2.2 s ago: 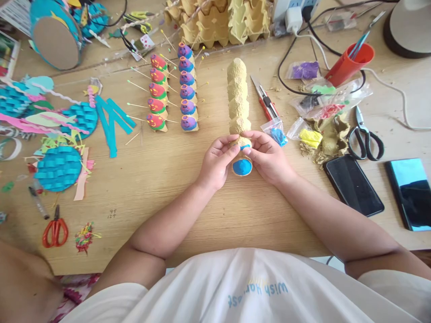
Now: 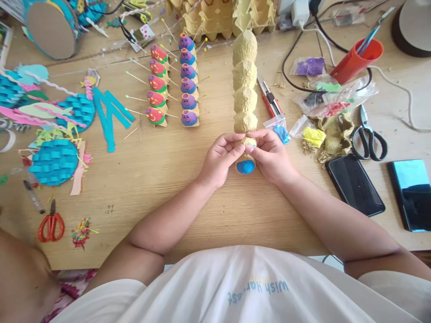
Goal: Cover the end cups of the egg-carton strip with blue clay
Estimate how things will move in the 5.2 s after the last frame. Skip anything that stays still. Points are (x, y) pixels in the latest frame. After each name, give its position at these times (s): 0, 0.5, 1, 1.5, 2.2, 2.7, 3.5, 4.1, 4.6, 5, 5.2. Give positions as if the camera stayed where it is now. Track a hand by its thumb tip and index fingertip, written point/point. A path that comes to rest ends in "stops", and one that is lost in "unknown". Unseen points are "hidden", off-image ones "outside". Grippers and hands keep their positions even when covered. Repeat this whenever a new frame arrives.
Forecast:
egg-carton strip with blue clay: (245, 105) (243, 108) (243, 104) (243, 100) (245, 102) (245, 100) (245, 102) (243, 108) (242, 111) stops
right hand: (244, 149)/(249, 137) (248, 141)/(247, 135) (244, 148)/(246, 138) (245, 146)/(248, 141) (242, 151)/(248, 140) (245, 149)/(250, 141) (249, 144)/(249, 138) (254, 140)/(249, 134) (246, 146)/(248, 135) stops

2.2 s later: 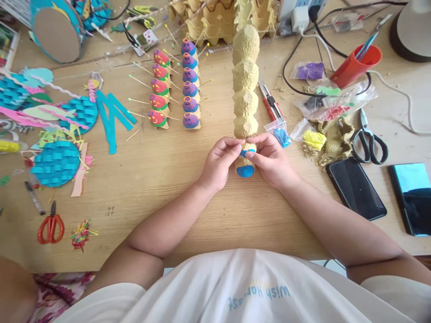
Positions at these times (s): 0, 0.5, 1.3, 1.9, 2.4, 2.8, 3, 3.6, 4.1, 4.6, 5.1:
egg-carton strip with blue clay: (246, 105) (246, 104) (246, 106) (245, 111) (243, 115) (243, 117) (243, 118) (242, 121) (241, 112) (243, 111) (246, 109)
right hand: (243, 154)/(249, 143) (246, 152)/(251, 144) (250, 147)/(250, 140) (256, 143)/(250, 137) (247, 149)/(249, 138) (247, 149)/(249, 138) (247, 149)/(249, 137) (248, 148)/(248, 136) (249, 151)/(250, 135) (255, 142)/(254, 133) (257, 143)/(258, 137)

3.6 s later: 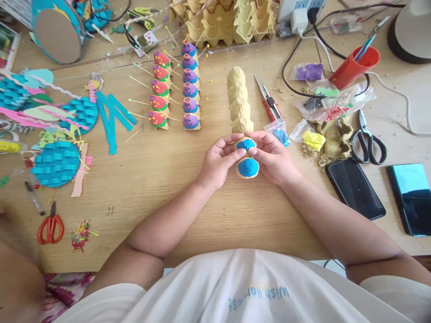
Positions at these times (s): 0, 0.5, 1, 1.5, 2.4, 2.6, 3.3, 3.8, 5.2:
egg-carton strip with blue clay: (242, 122) (241, 113) (242, 112) (245, 110) (246, 107) (245, 106) (245, 117) (245, 118) (246, 107)
left hand: (246, 149)/(240, 137) (243, 148)/(241, 136) (243, 146)/(240, 139) (245, 149)/(242, 142) (246, 149)/(245, 145) (248, 149)/(243, 147) (244, 145)/(241, 137) (245, 147)/(241, 137) (245, 150)/(243, 145)
right hand: (247, 149)/(248, 137) (249, 152)/(250, 136) (255, 142)/(254, 133) (257, 144)/(257, 138) (253, 144)/(260, 142) (252, 145)/(259, 142) (251, 145)/(254, 140) (250, 146)/(255, 139) (257, 146)/(260, 143)

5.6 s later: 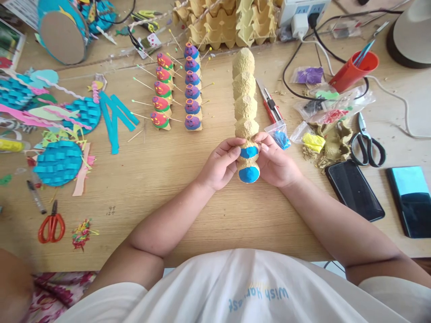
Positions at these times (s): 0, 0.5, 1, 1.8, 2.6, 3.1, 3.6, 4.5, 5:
egg-carton strip with blue clay: (246, 116) (247, 118) (248, 118) (247, 120) (246, 118) (244, 119) (244, 122) (245, 127) (243, 128)
right hand: (260, 143)/(256, 141) (255, 150)/(257, 142) (251, 153)/(257, 142) (249, 153)/(257, 141) (249, 152)/(256, 141) (244, 155)/(254, 140) (248, 152)/(251, 139) stops

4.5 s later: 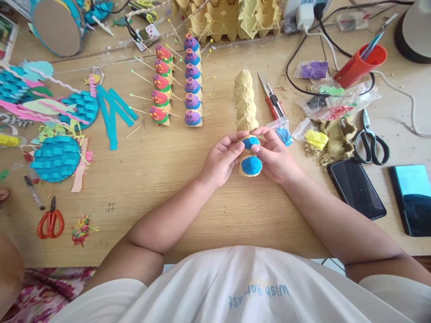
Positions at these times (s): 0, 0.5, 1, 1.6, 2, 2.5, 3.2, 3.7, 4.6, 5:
egg-carton strip with blue clay: (247, 122) (246, 124) (247, 122) (247, 123) (248, 121) (247, 116) (249, 100) stops
left hand: (248, 143)/(246, 134) (246, 139)/(242, 134) (250, 143)/(242, 133) (250, 145)/(243, 134) (249, 146)/(244, 134) (250, 147)/(244, 137) (246, 145)/(244, 142) (247, 144)/(246, 139) (245, 141)/(245, 142) (249, 143)/(246, 142)

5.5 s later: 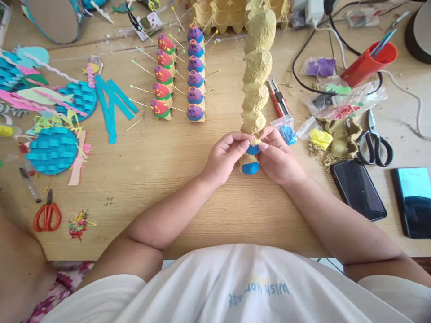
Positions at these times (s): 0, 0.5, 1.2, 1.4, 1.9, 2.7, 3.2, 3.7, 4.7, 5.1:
egg-carton strip with blue clay: (255, 97) (255, 95) (256, 99) (257, 100) (250, 119) (251, 121) (250, 121) (249, 121) (250, 120) (251, 118)
left hand: (253, 140)/(250, 139) (256, 144)/(247, 140) (253, 141)/(248, 138) (255, 143)/(248, 138) (250, 139)/(248, 128) (252, 141)/(248, 128) (252, 141)/(250, 130) stops
right hand: (258, 143)/(263, 138) (259, 140)/(261, 140) (260, 140)/(264, 138) (257, 142)/(262, 139) (259, 137)/(260, 130) stops

